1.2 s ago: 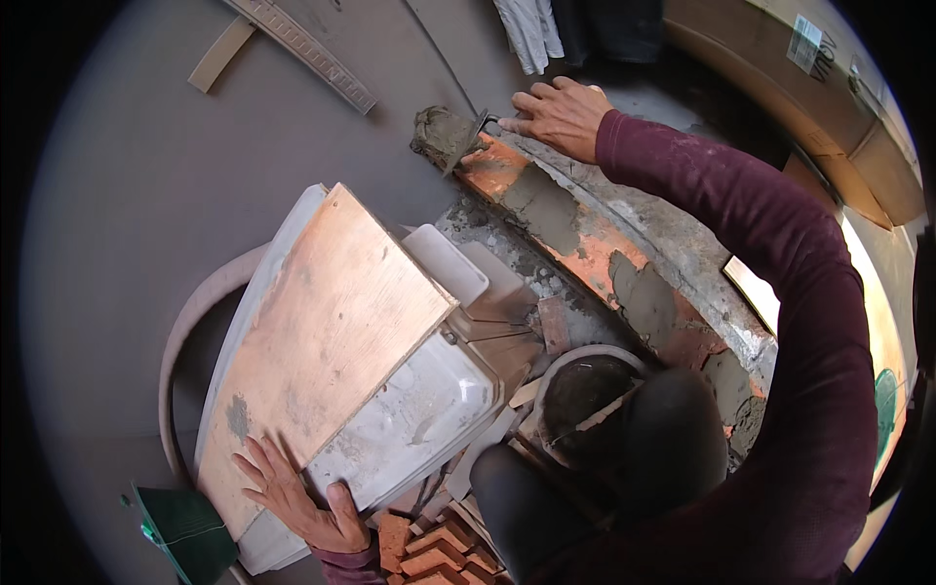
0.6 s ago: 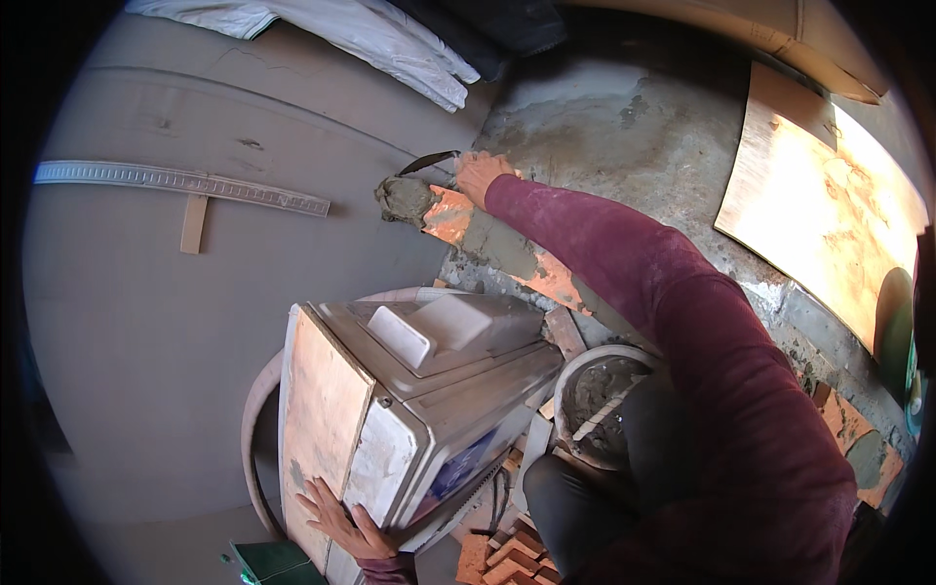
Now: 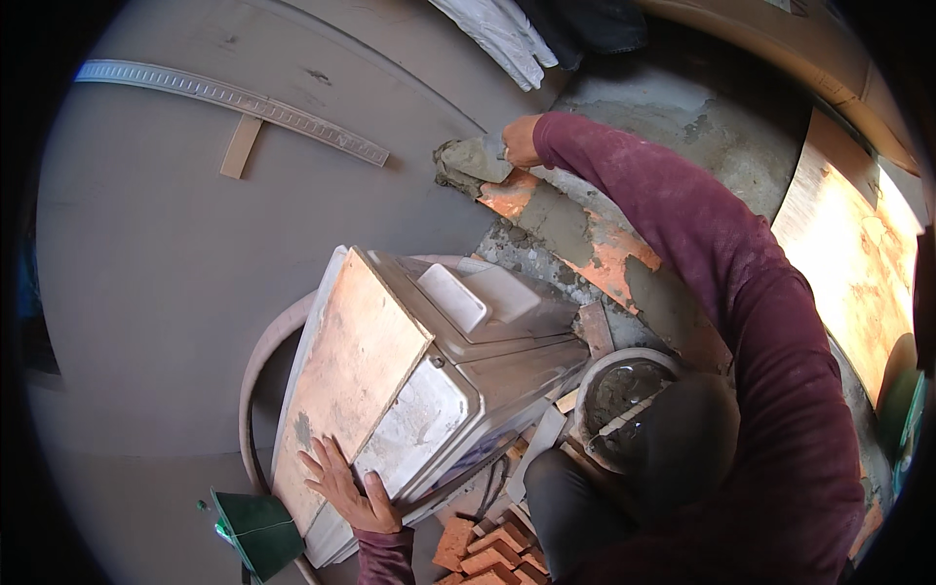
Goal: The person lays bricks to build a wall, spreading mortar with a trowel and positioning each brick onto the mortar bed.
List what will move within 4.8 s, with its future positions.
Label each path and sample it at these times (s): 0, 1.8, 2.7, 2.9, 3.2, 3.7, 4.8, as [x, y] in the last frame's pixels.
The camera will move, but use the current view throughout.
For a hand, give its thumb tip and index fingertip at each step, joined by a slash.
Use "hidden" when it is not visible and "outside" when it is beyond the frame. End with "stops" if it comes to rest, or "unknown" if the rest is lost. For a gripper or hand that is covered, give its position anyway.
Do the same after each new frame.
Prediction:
steel trowel with wooden handle: [480, 158] [662, 417] [653, 390] [642, 388] [645, 413] [649, 423] [545, 209]
left hand: [369, 470]/[325, 440] [330, 475]/[290, 435] [356, 493]/[294, 435] [356, 486]/[298, 430] [352, 498]/[293, 441] [361, 504]/[298, 443] [352, 492]/[300, 450]
right hand: [518, 159]/[524, 156] [740, 408]/[738, 403] [694, 411]/[702, 394] [673, 413]/[680, 399] [687, 439]/[696, 423] [663, 447]/[671, 440] [578, 243]/[590, 235]

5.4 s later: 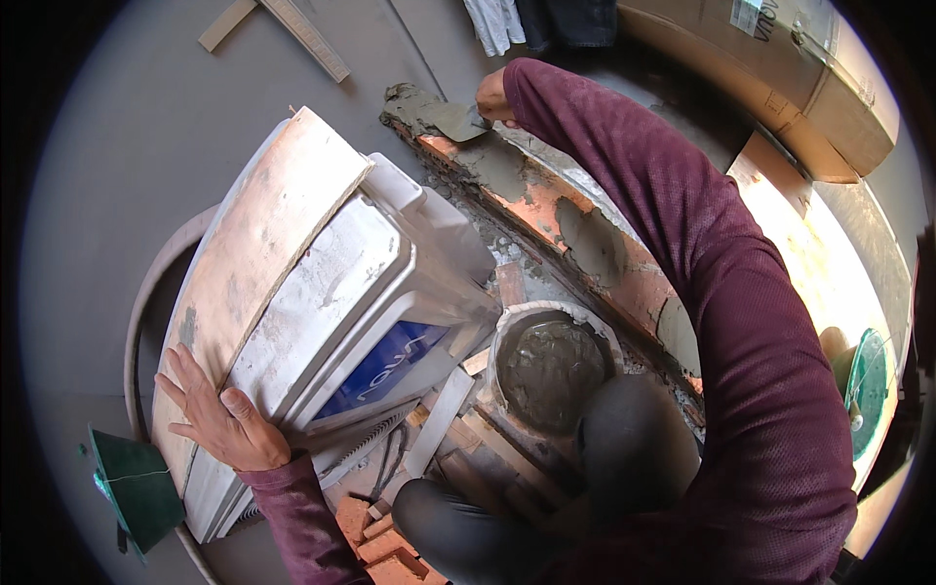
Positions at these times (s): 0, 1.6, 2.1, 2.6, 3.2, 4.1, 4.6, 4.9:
steel trowel with wooden handle: [462, 121] [578, 360] [568, 351] [571, 389] [611, 294] [484, 127] [457, 131] [489, 143]
right hand: [488, 121]/[501, 124] [633, 356]/[622, 341] [613, 359]/[615, 352] [612, 382]/[617, 377] [675, 290]/[675, 300] [512, 137]/[524, 147] [513, 146]/[501, 136] [517, 138]/[532, 145]

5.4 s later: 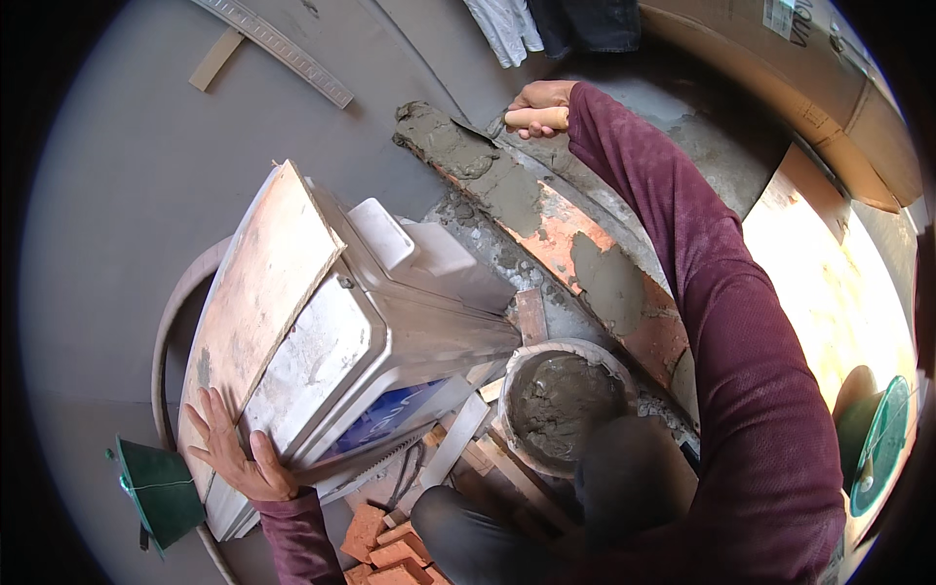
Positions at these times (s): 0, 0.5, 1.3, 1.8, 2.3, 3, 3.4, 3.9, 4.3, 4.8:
steel trowel with wooden handle: [494, 129] [588, 232] [568, 367] [601, 410] [579, 434] [620, 384] [459, 106] [450, 119] [479, 140] [512, 150]
left hand: [252, 431]/[212, 391] [248, 431]/[202, 396] [292, 574]/[256, 567] unknown
right hand: [509, 109]/[513, 125] [676, 236]/[683, 233] [610, 373]/[602, 354] [645, 433]/[643, 418] [611, 460]/[613, 451] [689, 418]/[679, 409] [491, 144]/[504, 142] [469, 93]/[474, 110] [494, 111]/[516, 125] [548, 113]/[544, 130]

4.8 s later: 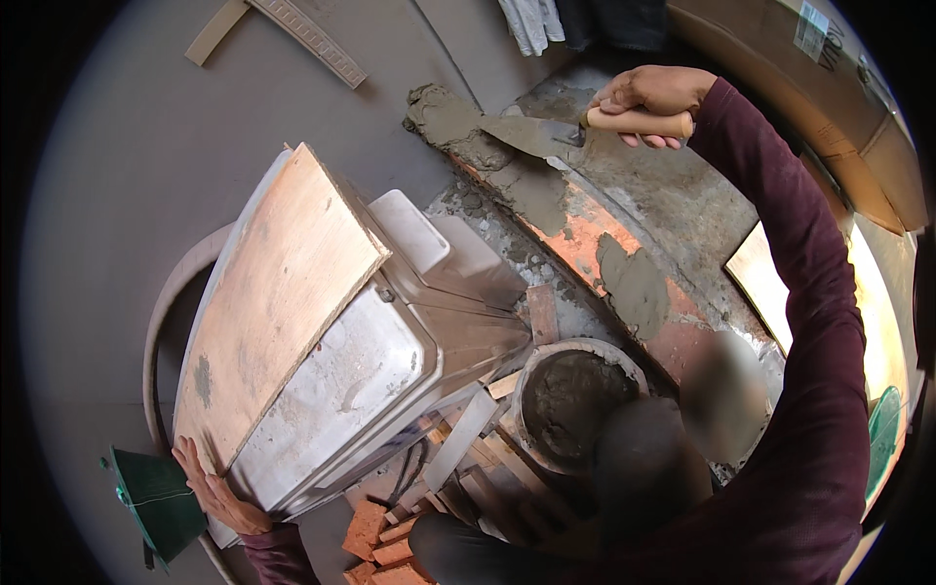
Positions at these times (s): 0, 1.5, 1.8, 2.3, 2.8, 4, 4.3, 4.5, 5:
steel trowel with wooden handle: [553, 136] [612, 342] [588, 456] [617, 445] hidden hidden hidden hidden [662, 403]
orange clay brick: hidden hidden outside outside outside [465, 106] [448, 111] stops
left hand: [206, 476]/[188, 440] [242, 504]/[239, 498] outside [429, 576]/outside outside [253, 393]/[188, 358] [246, 412]/[191, 363] [246, 410]/[196, 358] [239, 412]/[196, 357]
right hand: [596, 102]/[587, 119] [759, 249]/[752, 258] [686, 401]/[686, 392] [635, 376]/[623, 356] outside/[426, 580] [463, 125]/[469, 80] [440, 135]/[444, 94] stops

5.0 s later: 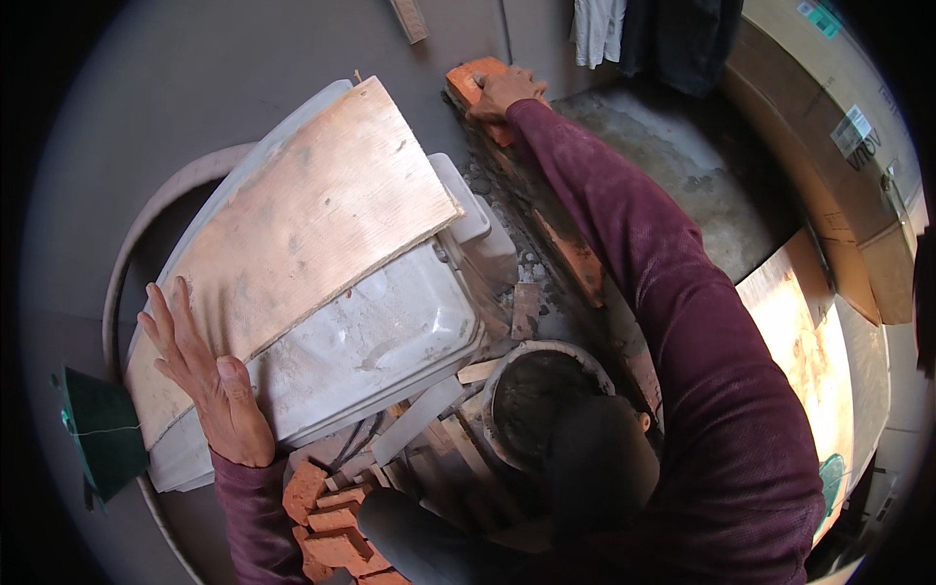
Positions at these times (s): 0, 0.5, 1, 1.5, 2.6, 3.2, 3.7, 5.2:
steel trowel with wooden handle: [642, 421] [642, 421] [642, 421] [642, 421] [664, 358] [512, 53] hidden [560, 445]
orange clay brick: [487, 95] [490, 96] [486, 95] [486, 98] [508, 128] stops
left hand: [225, 357]/[180, 285] [228, 350]/[186, 284] [231, 353]/[183, 284] [237, 356]/[181, 287] [226, 330]/[184, 280] [211, 349]/[189, 298] [180, 372]/[161, 308] [508, 427]/[498, 402]
right hand: [474, 116]/[482, 79] [474, 118]/[481, 77] [472, 115]/[479, 74] [472, 116]/[479, 73] [749, 368]/[747, 340] [584, 81]/[566, 60] [759, 287]/[763, 249] [566, 476]/[572, 472]

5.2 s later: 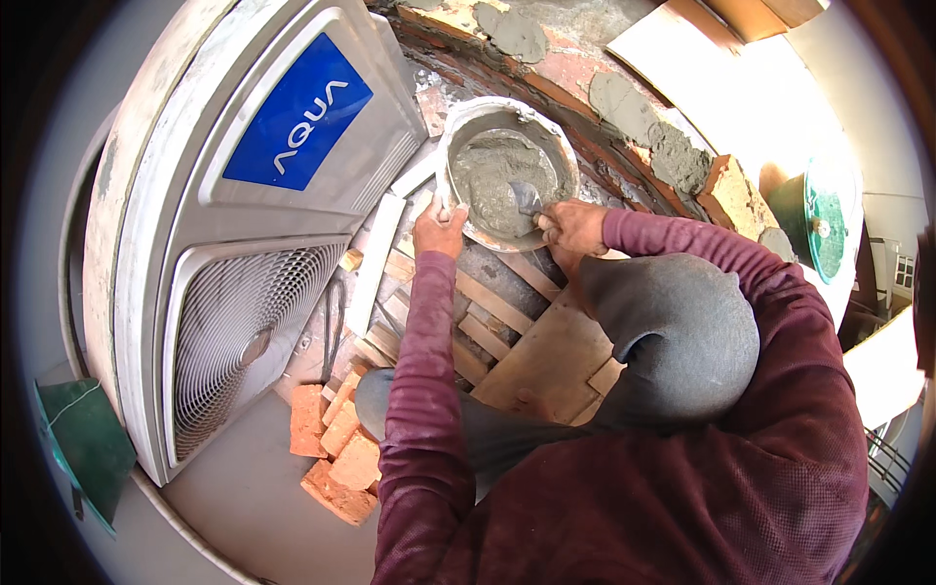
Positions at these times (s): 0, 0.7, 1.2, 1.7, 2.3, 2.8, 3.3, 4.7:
steel trowel with wooden handle: [526, 202] [588, 155] outside outside outside [476, 32] [522, 114] [507, 190]
left hand: [466, 208]/[447, 193] [287, 219]/[226, 183] [126, 185]/[104, 183] [130, 184]/[115, 177] [126, 195]/[111, 192] [139, 173]/[123, 172] [131, 168]/[115, 170] [125, 177]/[108, 170]
right hand: [550, 237]/[556, 233] [622, 198]/[610, 197] outside outside outside outside [598, 122]/[594, 116] [543, 209]/[542, 213]

